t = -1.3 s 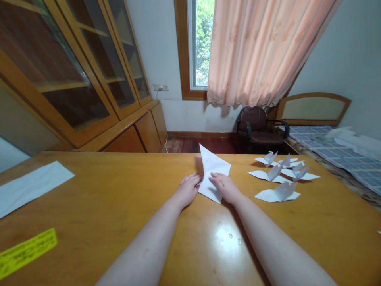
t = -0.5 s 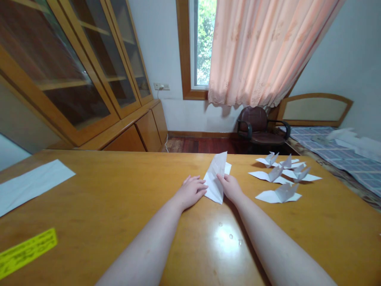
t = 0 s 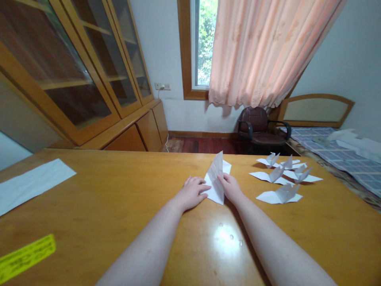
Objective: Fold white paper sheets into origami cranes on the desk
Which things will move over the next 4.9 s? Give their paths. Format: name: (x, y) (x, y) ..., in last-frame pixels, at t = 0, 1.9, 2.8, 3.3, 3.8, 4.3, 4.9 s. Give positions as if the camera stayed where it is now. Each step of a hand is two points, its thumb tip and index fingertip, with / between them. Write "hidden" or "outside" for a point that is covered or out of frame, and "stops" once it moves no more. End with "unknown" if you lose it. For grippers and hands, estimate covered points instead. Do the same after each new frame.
left hand: (208, 196)/(212, 189) (202, 186)/(203, 179) (194, 185)/(202, 172) (194, 185)/(202, 172) (201, 191)/(205, 175) (208, 196)/(207, 179) (203, 190)/(205, 185)
right hand: (218, 175)/(215, 179) (209, 189)/(206, 178) (211, 188)/(206, 180) (211, 199)/(205, 179) (212, 191)/(204, 182) (218, 175)/(217, 179) (214, 184)/(215, 172)

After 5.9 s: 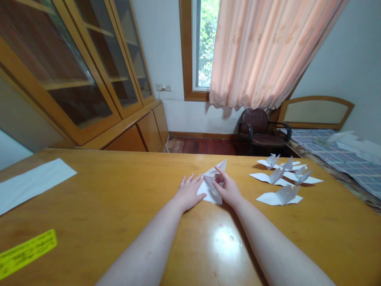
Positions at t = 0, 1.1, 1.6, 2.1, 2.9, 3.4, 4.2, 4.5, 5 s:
partly folded white origami paper: (211, 184) (209, 182) (210, 182) (210, 184) (206, 186) (206, 191) (202, 192) (201, 190) (202, 188)
left hand: (206, 196)/(205, 178) (195, 186)/(204, 177) (202, 185)/(204, 178) (200, 187)/(202, 178) (199, 186)/(202, 179) (204, 193)/(205, 178) (202, 189)/(201, 176) (200, 187)/(193, 174) (196, 183)/(194, 179)
right hand: (214, 182)/(215, 167) (210, 192)/(200, 185) (210, 193)/(201, 181) (223, 176)/(225, 187) (209, 190)/(205, 181) (206, 191)/(204, 178) (203, 205)/(199, 183) (201, 212)/(200, 183) (205, 195)/(204, 179)

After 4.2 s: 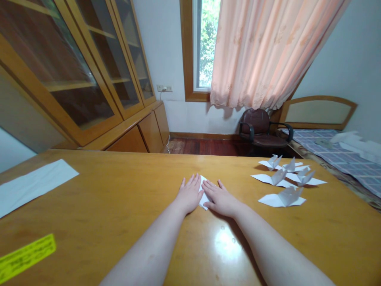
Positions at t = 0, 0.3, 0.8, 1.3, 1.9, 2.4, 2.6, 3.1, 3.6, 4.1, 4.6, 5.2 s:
partly folded white origami paper: (204, 193) (202, 191) (203, 189) (204, 189) (207, 187) (204, 187) (204, 186) (204, 186) (203, 187) (205, 187) (207, 187) (208, 186)
left hand: (204, 190)/(202, 177) (201, 188)/(194, 175) (198, 184)/(195, 180) (198, 181)/(197, 182) (209, 198)/(212, 186) (203, 190)/(198, 176) (197, 185)/(193, 175) (197, 184)/(197, 181) (193, 178)/(197, 175) (199, 184)/(203, 176) (206, 193)/(208, 181) (207, 196)/(204, 178)
right hand: (204, 206)/(200, 184) (203, 213)/(201, 184) (207, 196)/(206, 180) (207, 197)/(206, 181) (215, 180)/(216, 172) (208, 192)/(208, 178) (208, 192)/(208, 178) (206, 199)/(206, 179) unknown

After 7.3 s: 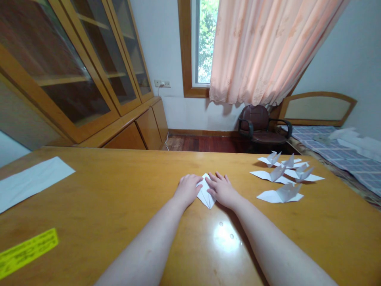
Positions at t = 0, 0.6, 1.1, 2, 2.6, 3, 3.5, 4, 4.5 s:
partly folded white origami paper: (206, 191) (204, 187) (203, 188) (204, 184) (209, 179) (207, 179) (209, 178) (205, 178) (203, 183)
left hand: (202, 185)/(203, 181) (201, 186)/(201, 183) (200, 184)/(200, 184) (198, 180)/(200, 180) (206, 189)/(208, 182) (202, 185)/(201, 176) (208, 193)/(209, 178) (204, 188)/(198, 173) (199, 184)/(196, 171)
right hand: (208, 190)/(204, 178) (206, 192)/(203, 183) (205, 193)/(202, 184) (209, 188)/(205, 182) (213, 184)/(210, 177) (211, 185)/(208, 176) (210, 187)/(206, 176) (207, 189)/(206, 176) (209, 190)/(201, 182)

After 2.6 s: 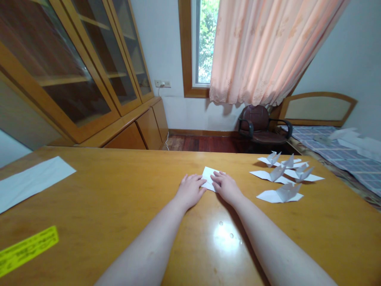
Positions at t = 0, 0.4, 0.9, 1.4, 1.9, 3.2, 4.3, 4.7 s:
left hand: (206, 189)/(207, 181) (202, 185)/(200, 176) (208, 193)/(209, 178) (204, 188)/(198, 173) (199, 184)/(196, 171) (204, 180)/(202, 168) (196, 182)/(201, 177) (201, 189)/(206, 181)
right hand: (213, 184)/(210, 177) (211, 185)/(208, 176) (210, 187)/(206, 176) (207, 189)/(206, 176) (208, 190)/(201, 181) (214, 180)/(207, 179) (213, 182)/(207, 182) (215, 177)/(210, 176)

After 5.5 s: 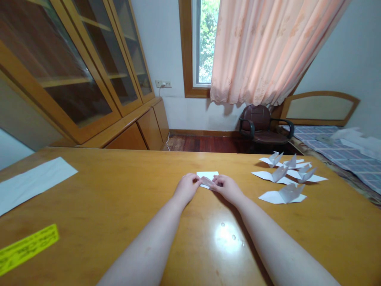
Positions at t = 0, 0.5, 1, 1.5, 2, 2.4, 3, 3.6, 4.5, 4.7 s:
left hand: (201, 181)/(202, 182) (200, 185)/(202, 179) (201, 180)/(199, 183) (199, 181)/(200, 172) (205, 188)/(208, 184) (208, 191)/(208, 177) (207, 192)/(210, 180) (208, 192)/(213, 185) (209, 196)/(213, 181) (210, 199)/(215, 182)
right hand: (211, 187)/(213, 189) (212, 188)/(209, 182) (213, 184)/(213, 188) (213, 184)/(215, 188) (214, 184)/(213, 181) (215, 184)/(215, 173) (218, 181)/(218, 170) (216, 179)/(215, 167) (214, 183)/(211, 183) (214, 183)/(211, 179)

